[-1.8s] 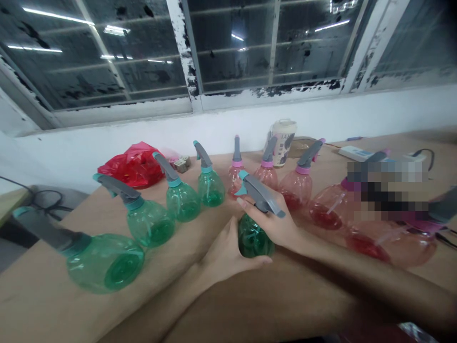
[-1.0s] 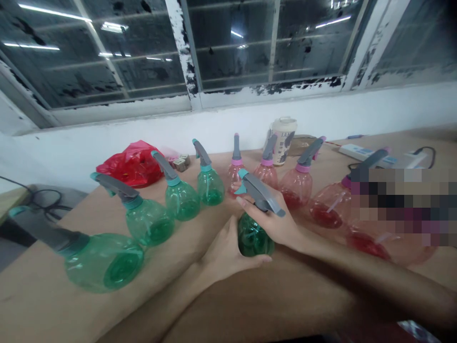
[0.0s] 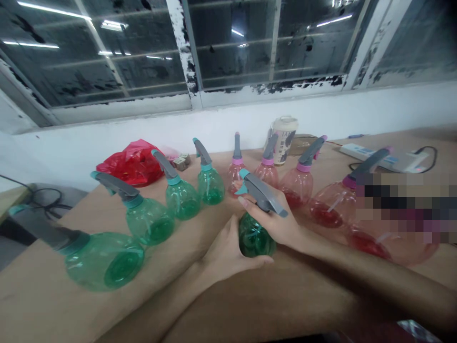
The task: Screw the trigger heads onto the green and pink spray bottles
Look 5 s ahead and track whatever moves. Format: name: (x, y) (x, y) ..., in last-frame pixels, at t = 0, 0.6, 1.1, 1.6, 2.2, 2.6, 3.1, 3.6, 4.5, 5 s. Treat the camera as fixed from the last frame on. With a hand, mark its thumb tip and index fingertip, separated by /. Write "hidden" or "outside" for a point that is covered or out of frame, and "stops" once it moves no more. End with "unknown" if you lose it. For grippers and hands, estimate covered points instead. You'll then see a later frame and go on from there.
green spray bottle with grey trigger head: (256, 229) (256, 229) (254, 231) (205, 277) (199, 287) (209, 275) (211, 282) (209, 286) (36, 340) (43, 327)
right hand: (243, 203)/(239, 195) (241, 202)/(235, 190) (238, 202)/(234, 190) (186, 273)/(188, 236) (152, 275)/(148, 253) (167, 261)/(165, 248) (170, 266)/(166, 247) (162, 296)/(162, 241) (86, 284)/(103, 234) (59, 282)/(91, 241)

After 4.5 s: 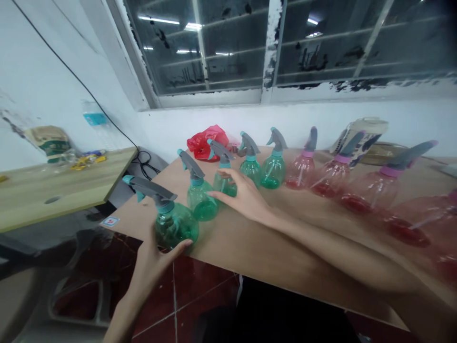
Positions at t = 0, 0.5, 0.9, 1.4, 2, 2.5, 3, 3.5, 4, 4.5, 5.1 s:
green spray bottle with grey trigger head: (174, 221) (174, 217) (185, 209) (184, 210) (187, 202) stops
green spray bottle with grey trigger head: (201, 196) (201, 195) (210, 188) (214, 189) (275, 200) (313, 198) (326, 186) (325, 175) (289, 175) (295, 174) (321, 195)
green spray bottle with grey trigger head: (225, 179) (225, 179) (225, 179) (225, 179) (225, 179) (225, 179) (232, 170) (238, 163) (240, 163) (244, 161) (251, 159)
left hand: (189, 236)/(167, 216) (184, 232)/(168, 208) (194, 223)/(178, 199) (191, 225)/(177, 202) (193, 219)/(175, 195) (251, 187)/(224, 169) unknown
right hand: (211, 196)/(217, 173) (188, 194)/(199, 178) (199, 188)/(208, 171) (204, 186)/(212, 172) (270, 200)/(276, 184) (309, 195)/(316, 179) (322, 180)/(332, 168) (320, 165)/(335, 159) (284, 169)/(293, 161) (289, 167)/(304, 154) (322, 182)/(330, 154)

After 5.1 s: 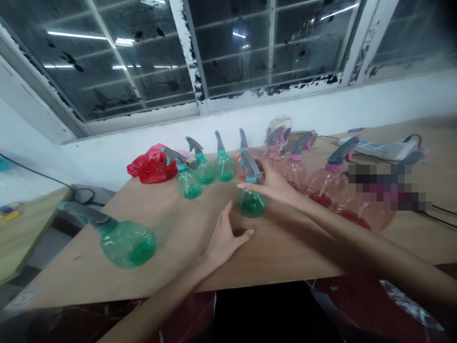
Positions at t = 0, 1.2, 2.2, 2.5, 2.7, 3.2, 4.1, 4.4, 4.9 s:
green spray bottle with grey trigger head: (251, 195) (252, 200) (254, 202) (254, 202) (253, 202) (255, 204) stops
left hand: (249, 230)/(232, 202) (261, 222)/(256, 192) (266, 226)/(253, 193) (266, 227)/(253, 191) (266, 227)/(253, 189) stops
right hand: (243, 187)/(248, 160) (235, 185)/(234, 178) (238, 181)/(234, 179) (239, 182)/(235, 179) (239, 183)/(235, 179) (238, 182)/(240, 184) (240, 183)/(236, 179) (240, 184)/(237, 179) (238, 184)/(241, 185)

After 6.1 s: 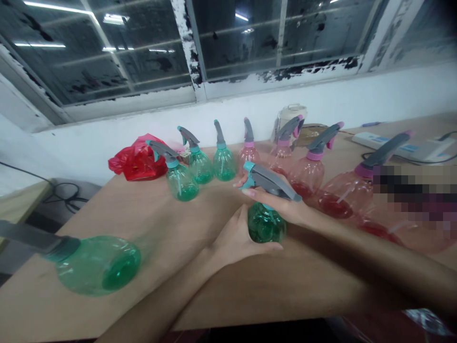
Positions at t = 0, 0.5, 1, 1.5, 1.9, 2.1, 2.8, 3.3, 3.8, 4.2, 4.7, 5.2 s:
green spray bottle with grey trigger head: (91, 261) (91, 261) (91, 261) (91, 261) (91, 261) (91, 261) (91, 261) (91, 261) (91, 276) (93, 272) (91, 264) (91, 264)
green spray bottle with grey trigger head: (267, 218) (268, 219) (268, 220) (268, 220) (268, 218) (268, 219) (221, 221) (158, 222) (149, 223) (143, 226) (141, 222) (141, 222)
green spray bottle with grey trigger head: (182, 179) (182, 179) (182, 179) (182, 179) (182, 179) (182, 179) (182, 179) (182, 179) (182, 179) (182, 179) (183, 183) (198, 190)
right hand: (247, 192)/(244, 188) (249, 190)/(247, 191) (250, 192)/(245, 188) (248, 193)/(246, 190) (248, 193)/(246, 189) (248, 195)/(243, 187) (215, 229)/(215, 209) (131, 232)/(145, 206) (122, 232)/(136, 207) (110, 243)/(131, 209) (172, 183)/(186, 170) (183, 193)/(198, 175)

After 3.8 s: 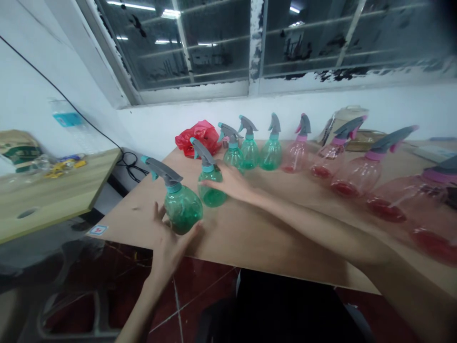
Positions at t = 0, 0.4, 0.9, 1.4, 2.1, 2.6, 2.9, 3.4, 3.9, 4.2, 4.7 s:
green spray bottle with grey trigger head: (233, 156) (233, 156) (235, 160) (248, 168) (338, 205) (317, 193) (309, 185) (301, 181) stops
left hand: (199, 224)/(155, 202) (198, 219)/(163, 200) (193, 243)/(156, 225) (237, 256)/(236, 242) (349, 233)/(347, 192) (326, 217)/(317, 175) (324, 202)/(306, 173) (312, 196)/(296, 163) stops
right hand: (202, 182)/(208, 168) (200, 186)/(206, 168) (232, 156)/(240, 149) (241, 166)/(250, 155) (345, 201)/(338, 168) (310, 173)/(303, 156) (301, 169)/(295, 152) (289, 156)/(295, 157) (295, 158)/(292, 149) stops

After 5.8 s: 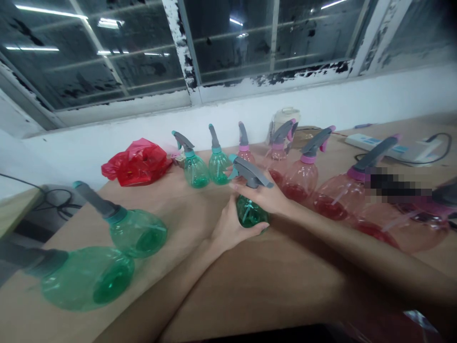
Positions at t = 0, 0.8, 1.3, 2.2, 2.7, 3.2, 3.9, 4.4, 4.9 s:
green spray bottle with grey trigger head: (252, 205) (254, 207) (253, 213) (251, 213) (252, 217) (248, 219) (247, 220) (208, 211) (175, 203)
left hand: (265, 223)/(244, 188) (269, 225)/(242, 185) (243, 212)/(239, 192) (228, 206)/(223, 196) (229, 206)/(225, 195) (232, 211)/(230, 197) (233, 213)/(229, 196) (237, 215)/(231, 202) (263, 243)/(254, 223)
right hand: (233, 186)/(228, 173) (233, 187)/(231, 181) (231, 191)/(230, 181) (231, 193)/(229, 179) (230, 191)/(235, 189) (227, 196)/(226, 183) (224, 195)/(229, 190) unknown

